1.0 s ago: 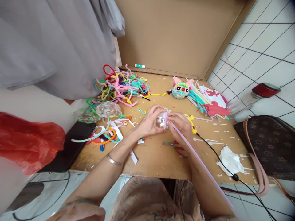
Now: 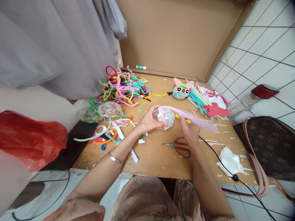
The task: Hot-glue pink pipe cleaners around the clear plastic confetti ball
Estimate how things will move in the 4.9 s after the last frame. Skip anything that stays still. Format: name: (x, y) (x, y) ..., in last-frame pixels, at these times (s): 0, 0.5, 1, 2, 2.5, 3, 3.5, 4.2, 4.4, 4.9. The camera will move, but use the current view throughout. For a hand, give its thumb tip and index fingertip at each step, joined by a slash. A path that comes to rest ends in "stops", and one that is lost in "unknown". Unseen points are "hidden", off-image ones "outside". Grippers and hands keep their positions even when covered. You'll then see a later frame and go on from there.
clear plastic confetti ball: (165, 118) (161, 115) (160, 113) (167, 123) stops
long pink pipe cleaner: (187, 115) (180, 99) (177, 97) (200, 103) (198, 101) (201, 102) (206, 102) (215, 116) (221, 130) (220, 125)
yellow hot glue gun: (186, 120) (184, 118) (188, 117) (190, 112) (189, 111) (189, 111) (192, 111) stops
left hand: (167, 124)/(161, 108) (164, 118)/(157, 105) (163, 117)/(157, 105) (168, 129)/(166, 113) (167, 130)/(166, 113) stops
right hand: (180, 114)/(179, 113) (185, 116)/(189, 118) (187, 120)/(193, 123) (188, 115)/(194, 112) (187, 115)/(193, 112) (188, 116)/(193, 113) (190, 115)/(196, 112) stops

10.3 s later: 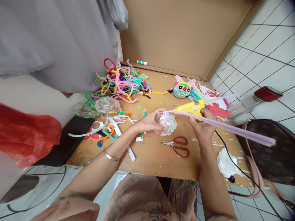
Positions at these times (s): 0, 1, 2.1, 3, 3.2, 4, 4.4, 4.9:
long pink pipe cleaner: (218, 125) (214, 116) (209, 144) (208, 150) (208, 151) (206, 151) stops
yellow hot glue gun: (193, 109) (188, 116) (192, 118) stops
left hand: (167, 130)/(167, 112) (167, 129)/(166, 111) (167, 129)/(166, 111) (166, 129)/(166, 111) (166, 129)/(166, 111) (166, 130)/(166, 111) (167, 130)/(165, 109) (168, 129)/(167, 106)
right hand: (190, 116)/(195, 113) (185, 119)/(192, 121) (178, 122)/(173, 121) (174, 125)/(169, 125) stops

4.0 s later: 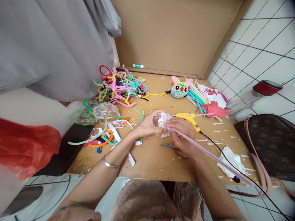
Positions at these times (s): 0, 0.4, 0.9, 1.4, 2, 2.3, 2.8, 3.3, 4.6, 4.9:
long pink pipe cleaner: (206, 152) (207, 152) (205, 151) (204, 150) (204, 149) (205, 148) (206, 149) (209, 149) (167, 94) (174, 98)
left hand: (165, 131)/(164, 113) (165, 132)/(163, 111) (167, 131)/(164, 108) (168, 130)/(165, 112) (168, 130)/(166, 116) (168, 136)/(168, 115) (169, 135)/(169, 115) (167, 138)/(169, 115) (165, 124)/(159, 109) (166, 125)/(159, 109)
right hand: (169, 128)/(165, 129) (170, 128)/(165, 129) (170, 127)/(165, 128) (170, 126)/(165, 126) (170, 126)/(165, 127) (171, 126)/(166, 126) (171, 126)/(165, 126) (170, 123)/(168, 123) (185, 119)/(193, 120) (183, 121)/(193, 120)

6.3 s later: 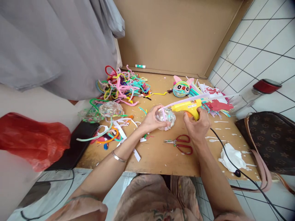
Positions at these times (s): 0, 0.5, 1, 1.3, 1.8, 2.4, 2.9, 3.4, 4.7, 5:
long pink pipe cleaner: (185, 101) (194, 113) (194, 113) (195, 114) (193, 110) stops

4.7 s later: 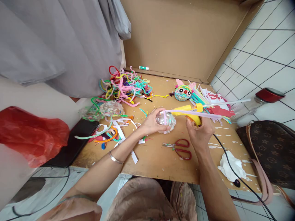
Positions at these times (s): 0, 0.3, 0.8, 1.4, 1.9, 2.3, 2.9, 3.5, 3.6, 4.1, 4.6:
long pink pipe cleaner: (194, 113) (194, 113) (190, 111) (195, 112) (199, 127) (194, 133) (193, 134) (193, 135) (193, 135) (191, 136) (191, 136)
yellow hot glue gun: (191, 111) (190, 111) (194, 112) (190, 123) stops
right hand: (190, 119)/(194, 117) (189, 119)/(193, 116) (190, 116)/(192, 120) (180, 118)/(186, 106) (178, 118)/(172, 115) (176, 121)/(170, 118) (172, 123)/(168, 121) (171, 124)/(167, 122) stops

